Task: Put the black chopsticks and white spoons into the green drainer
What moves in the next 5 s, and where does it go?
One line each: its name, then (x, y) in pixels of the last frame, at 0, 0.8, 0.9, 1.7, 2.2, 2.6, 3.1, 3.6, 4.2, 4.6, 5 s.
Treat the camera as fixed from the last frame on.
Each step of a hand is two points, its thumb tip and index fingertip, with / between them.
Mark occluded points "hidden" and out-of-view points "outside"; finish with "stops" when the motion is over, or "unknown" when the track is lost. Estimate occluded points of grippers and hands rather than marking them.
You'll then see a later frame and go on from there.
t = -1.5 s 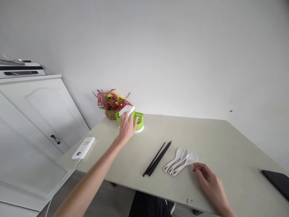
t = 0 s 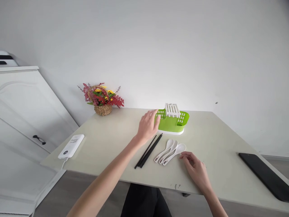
pair of black chopsticks: (146, 151) (147, 152) (146, 152) (147, 150) (145, 146) (141, 148) (142, 137) (143, 136) stops
left hand: (159, 118)/(160, 113) (145, 159)/(142, 154) (144, 158)/(141, 154) (142, 156)/(142, 154) (140, 152)/(140, 152) (140, 151)/(135, 156) (136, 150)/(134, 154) (139, 145)/(140, 146) (141, 148)/(141, 151) (142, 147)/(142, 150) (142, 148)/(141, 152)
right hand: (185, 157)/(182, 156) (184, 158)/(182, 156) (184, 158)/(182, 156) (184, 158)/(182, 156) (184, 159)/(182, 157) (184, 158)/(183, 157) (148, 142)/(149, 138) (135, 131)/(137, 136) (136, 134)/(137, 139) (139, 130)/(141, 135) (138, 128)/(142, 136)

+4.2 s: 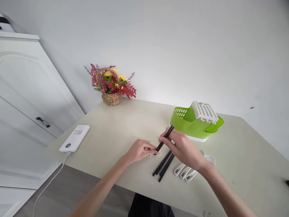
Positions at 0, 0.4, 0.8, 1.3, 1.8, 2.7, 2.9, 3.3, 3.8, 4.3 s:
pair of black chopsticks: (164, 139) (168, 140) (166, 138) (166, 137) (166, 142) (215, 92) (205, 93) (186, 103) (187, 104) (190, 102)
right hand: (162, 138)/(161, 143) (167, 134)/(167, 140) (166, 131)/(171, 142) (167, 129)/(171, 140) (172, 133)/(176, 141) (254, 57)/(255, 72) (228, 67)/(232, 77) (191, 88)/(196, 94) (192, 89)/(196, 87) (183, 136)/(183, 141)

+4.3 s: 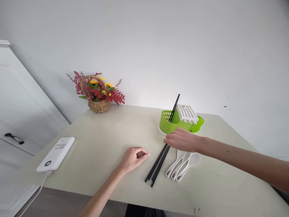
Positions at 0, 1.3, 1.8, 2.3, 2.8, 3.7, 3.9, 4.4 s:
pair of black chopsticks: (157, 163) (150, 142) (147, 142) (148, 141) (150, 143) (147, 144) stops
left hand: (149, 155)/(147, 159) (147, 149)/(146, 156) (146, 152)/(149, 156) (148, 154)/(152, 153) (149, 155)/(152, 155) (149, 156)/(152, 156) stops
right hand: (171, 140)/(172, 144) (157, 131)/(159, 133) (147, 137)/(150, 139) (145, 134)/(150, 139) (149, 136)/(152, 142) (145, 134)/(151, 141) (146, 135)/(151, 140) (144, 133)/(153, 139)

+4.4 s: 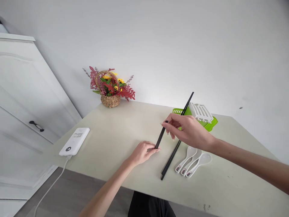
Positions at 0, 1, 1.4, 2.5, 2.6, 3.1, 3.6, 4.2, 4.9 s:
pair of black chopsticks: (161, 136) (163, 136) (164, 134) (163, 135) (163, 136) (164, 136) (163, 137) (198, 90) (186, 106)
left hand: (160, 149)/(163, 151) (161, 150)/(164, 150) (160, 148)/(161, 150) (158, 149)/(157, 153) stops
right hand: (161, 125)/(169, 131) (167, 126)/(172, 132) (168, 124)/(172, 129) (166, 125)/(170, 133) (165, 126)/(169, 133) (168, 125)/(171, 132) (168, 125)/(173, 133) (214, 72)/(216, 79) (190, 94)/(191, 96)

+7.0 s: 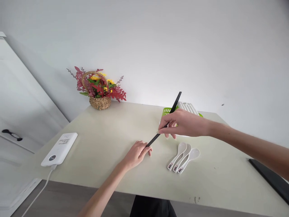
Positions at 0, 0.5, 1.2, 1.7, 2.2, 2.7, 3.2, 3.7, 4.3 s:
pair of black chopsticks: (156, 136) (154, 137) (154, 138) (156, 138) (156, 137) (188, 89) (174, 106) stops
left hand: (150, 146)/(152, 155) (150, 147)/(154, 150) (151, 149)/(153, 151) (152, 150)/(155, 150) (151, 150)/(154, 151) (147, 146)/(149, 147) (148, 147)/(150, 149) stops
right hand: (158, 133)/(163, 135) (153, 127)/(160, 134) (155, 130)/(160, 134) (160, 124)/(165, 129) (162, 124)/(168, 129) (204, 70)/(209, 78) (173, 96)/(177, 99) (178, 96)/(178, 98) (206, 155)/(203, 156)

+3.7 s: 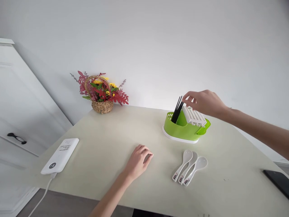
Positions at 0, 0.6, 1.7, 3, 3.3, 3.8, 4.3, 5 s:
white soup spoon: (196, 169) (197, 169) (208, 152) (179, 123) (179, 123) (179, 123) (179, 123) hidden
white soup spoon: (189, 167) (189, 167) (189, 167) (189, 167) (189, 167) (188, 165) (207, 147) (172, 118)
right hand: (183, 102)/(183, 103) (216, 166)/(212, 167) (221, 140)/(220, 146) (188, 127)/(184, 125) (199, 147)/(192, 144) (192, 154)/(193, 157) (220, 133)/(219, 139) (179, 116)/(178, 119)

